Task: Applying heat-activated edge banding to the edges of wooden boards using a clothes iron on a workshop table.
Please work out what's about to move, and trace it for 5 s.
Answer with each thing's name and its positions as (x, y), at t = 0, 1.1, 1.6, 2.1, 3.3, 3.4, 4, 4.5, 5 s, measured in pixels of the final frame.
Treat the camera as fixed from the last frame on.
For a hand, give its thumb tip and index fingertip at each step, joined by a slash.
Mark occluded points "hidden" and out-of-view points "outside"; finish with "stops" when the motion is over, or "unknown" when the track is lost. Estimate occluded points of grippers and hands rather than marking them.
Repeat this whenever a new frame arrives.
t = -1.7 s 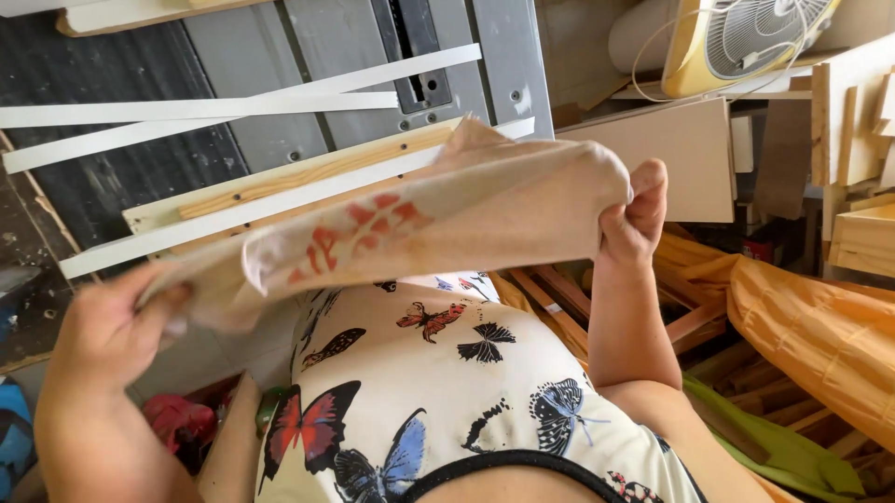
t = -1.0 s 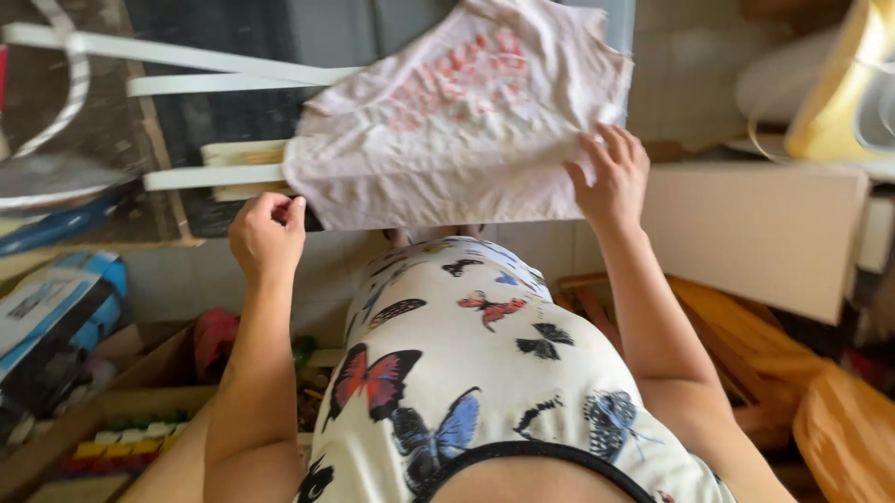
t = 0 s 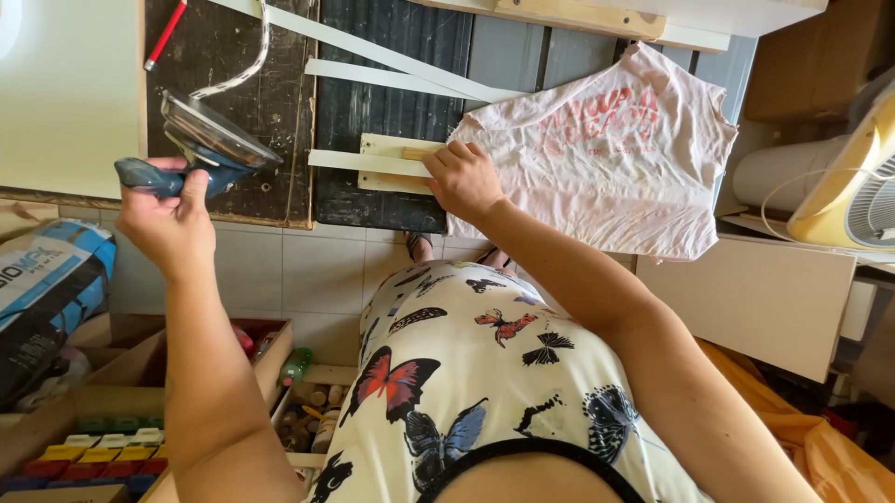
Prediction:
pale pink cloth with red print: (598, 161) (628, 156) (646, 157) (650, 164) (673, 169) (680, 168) (683, 160) (669, 158) (629, 163)
blue clothes iron: (203, 147) (633, 174) (678, 187) (729, 195) (737, 194) (745, 202) (803, 194) (754, 192) (672, 177)
left hand: (196, 171)/(180, 166) (551, 197)/(557, 179) (586, 204)/(587, 188) (619, 202)/(615, 192) (626, 203)/(625, 192) (636, 209)/(635, 197) (693, 200)/(689, 190) (647, 203)/(644, 192) (574, 187)/(567, 179)
right hand: (428, 177)/(428, 161) (680, 201)/(689, 189) (686, 205)/(698, 190) (693, 211)/(706, 192) (718, 210)/(721, 207) (719, 212)/(726, 204) (741, 215)/(765, 197) (711, 213)/(723, 187) (701, 208)/(711, 189)

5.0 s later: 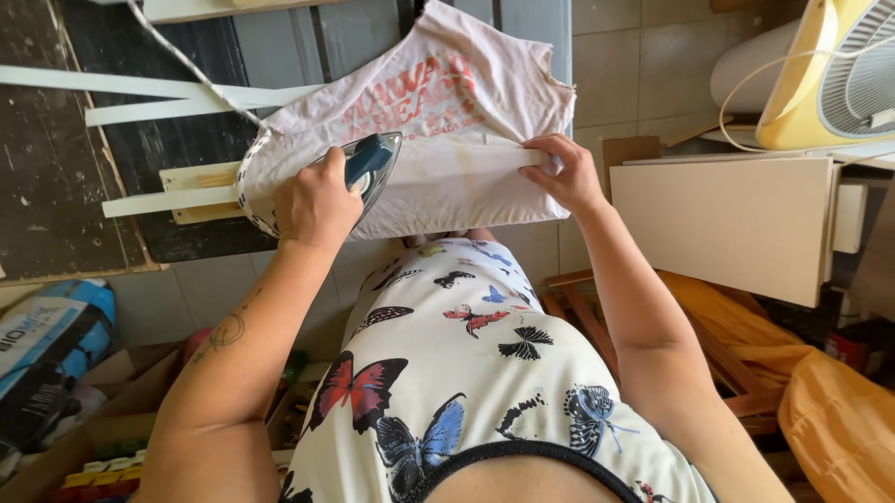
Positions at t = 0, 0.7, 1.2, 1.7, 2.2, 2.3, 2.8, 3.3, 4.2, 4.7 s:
pale pink cloth with red print: (427, 140) (437, 133) (446, 127) (437, 130) (437, 133) (438, 132) (436, 133) (445, 137) (429, 145) (433, 137)
blue clothes iron: (350, 175) (414, 174) (483, 158) (487, 158) (499, 168) (489, 165) (481, 159) (412, 174) (309, 186) (400, 179)
left hand: (348, 185)/(336, 179) (419, 189)/(410, 182) (494, 172)/(485, 160) (503, 171)/(503, 163) (512, 182)/(518, 176) (505, 180)/(511, 172) (499, 175)/(498, 162) (422, 183)/(409, 178) (312, 192)/(299, 192) (412, 197)/(411, 180)
right hand: (521, 171)/(525, 147) (530, 169)/(530, 151) (540, 170)/(547, 146) (561, 163)/(567, 137) (565, 156)/(568, 136) (566, 154)/(568, 136) (563, 154)/(564, 134) (542, 178)/(538, 146) (531, 173)/(538, 147) (533, 177)/(538, 147)

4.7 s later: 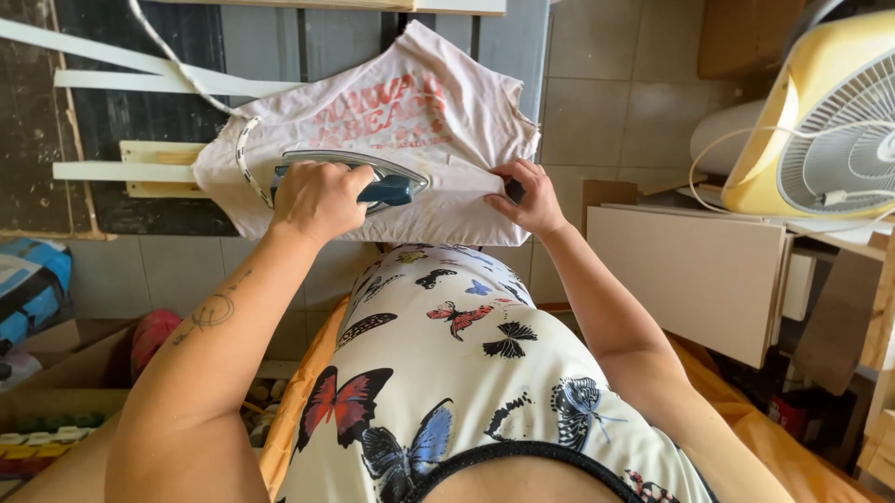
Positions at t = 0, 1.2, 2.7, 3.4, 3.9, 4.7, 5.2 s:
blue clothes iron: (350, 180) (437, 173) (452, 168) (366, 167) (263, 170) (323, 168) (394, 166)
left hand: (360, 200)/(360, 183) (445, 189)/(442, 177) (465, 181)/(458, 173) (373, 173)/(358, 167) (260, 175)/(248, 170) (323, 173)/(310, 167) (396, 175)/(381, 172)
right hand: (484, 199)/(492, 170) (491, 198)/(502, 158) (484, 180)/(483, 174) (485, 183)/(483, 171) (480, 184)/(482, 171) (481, 185)/(482, 169) (485, 190)/(484, 171)

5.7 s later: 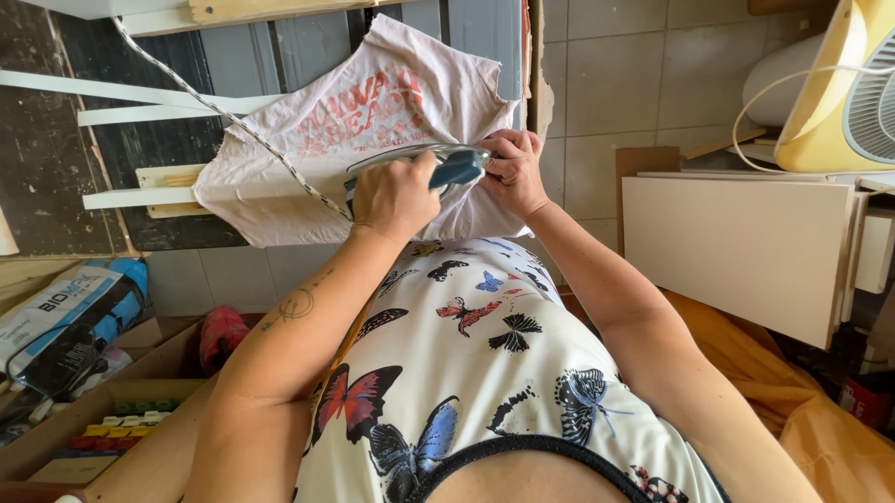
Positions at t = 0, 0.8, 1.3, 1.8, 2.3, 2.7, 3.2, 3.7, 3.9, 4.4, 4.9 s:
blue clothes iron: (418, 172) (414, 181) (423, 184) (428, 182) (355, 177) (272, 184) (273, 186) (390, 178) (419, 176) (433, 177) (432, 176)
left hand: (431, 184)/(423, 174) (430, 194)/(429, 185) (441, 199)/(437, 187) (446, 199)/(443, 185) (367, 194)/(364, 176) (282, 191)/(268, 182) (279, 196)/(266, 191) (403, 197)/(396, 187) (436, 198)/(432, 182) (440, 190)/(447, 185) (442, 192)/(446, 182)

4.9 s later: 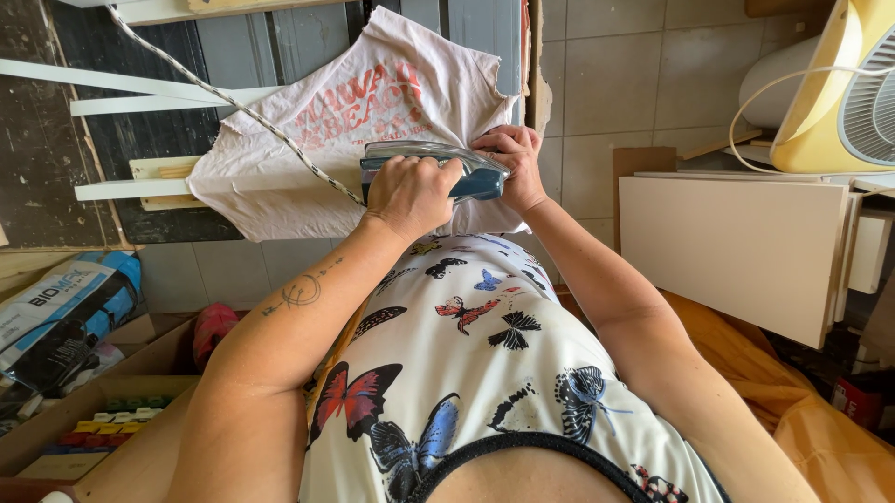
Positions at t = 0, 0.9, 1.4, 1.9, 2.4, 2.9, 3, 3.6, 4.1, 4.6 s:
pale pink cloth with red print: (364, 134) (376, 146) (375, 149) (368, 142) (364, 135) (364, 134) (363, 133) (365, 139) stops
blue clothes iron: (434, 170) (261, 184) (212, 183) (301, 174) (397, 171) (426, 167) (426, 166) (392, 170) (261, 179) (271, 177)
left hand: (443, 187)/(447, 177) (265, 186)/(252, 182) (205, 184)/(194, 181) (299, 178)/(283, 176) (405, 183)/(397, 176) (440, 179)/(433, 173) (440, 180)/(433, 173) (407, 187)/(403, 171) (275, 184)/(257, 179) (277, 186)/(259, 181)

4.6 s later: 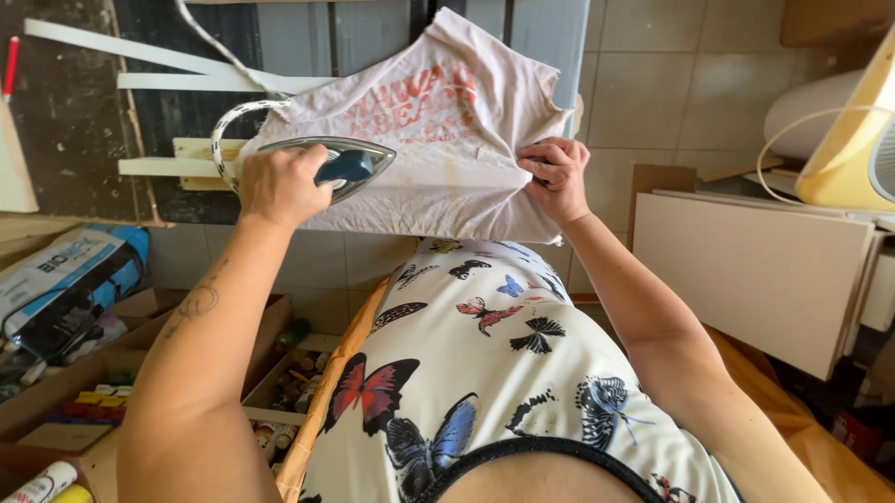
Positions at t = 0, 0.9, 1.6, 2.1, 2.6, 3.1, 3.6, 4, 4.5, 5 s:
pale pink cloth with red print: (424, 140) (427, 130) (434, 150) (428, 153) (438, 135) (428, 142) (399, 143) (401, 147) (416, 151) (397, 179)
blue clothes iron: (324, 168) (482, 169) (355, 169) (331, 173) (493, 169) (424, 172) (296, 158) (309, 166) (474, 173) (471, 178)
left hand: (329, 177)/(314, 171) (492, 183)/(492, 177) (356, 171)/(341, 154) (336, 171)/(324, 164) (507, 188)/(506, 172) (438, 188)/(441, 168) (302, 164)/(293, 157) (320, 176)/(307, 169) (489, 181)/(492, 175) (466, 178)/(478, 149)
right hand: (512, 177)/(515, 164) (518, 171)/(519, 164) (528, 182)/(523, 164) (534, 178)/(531, 165) (571, 170)/(583, 164) (535, 201)/(545, 172) (519, 194)/(538, 167) (532, 183)/(545, 180) (540, 188)/(552, 183) (589, 171)/(601, 169)

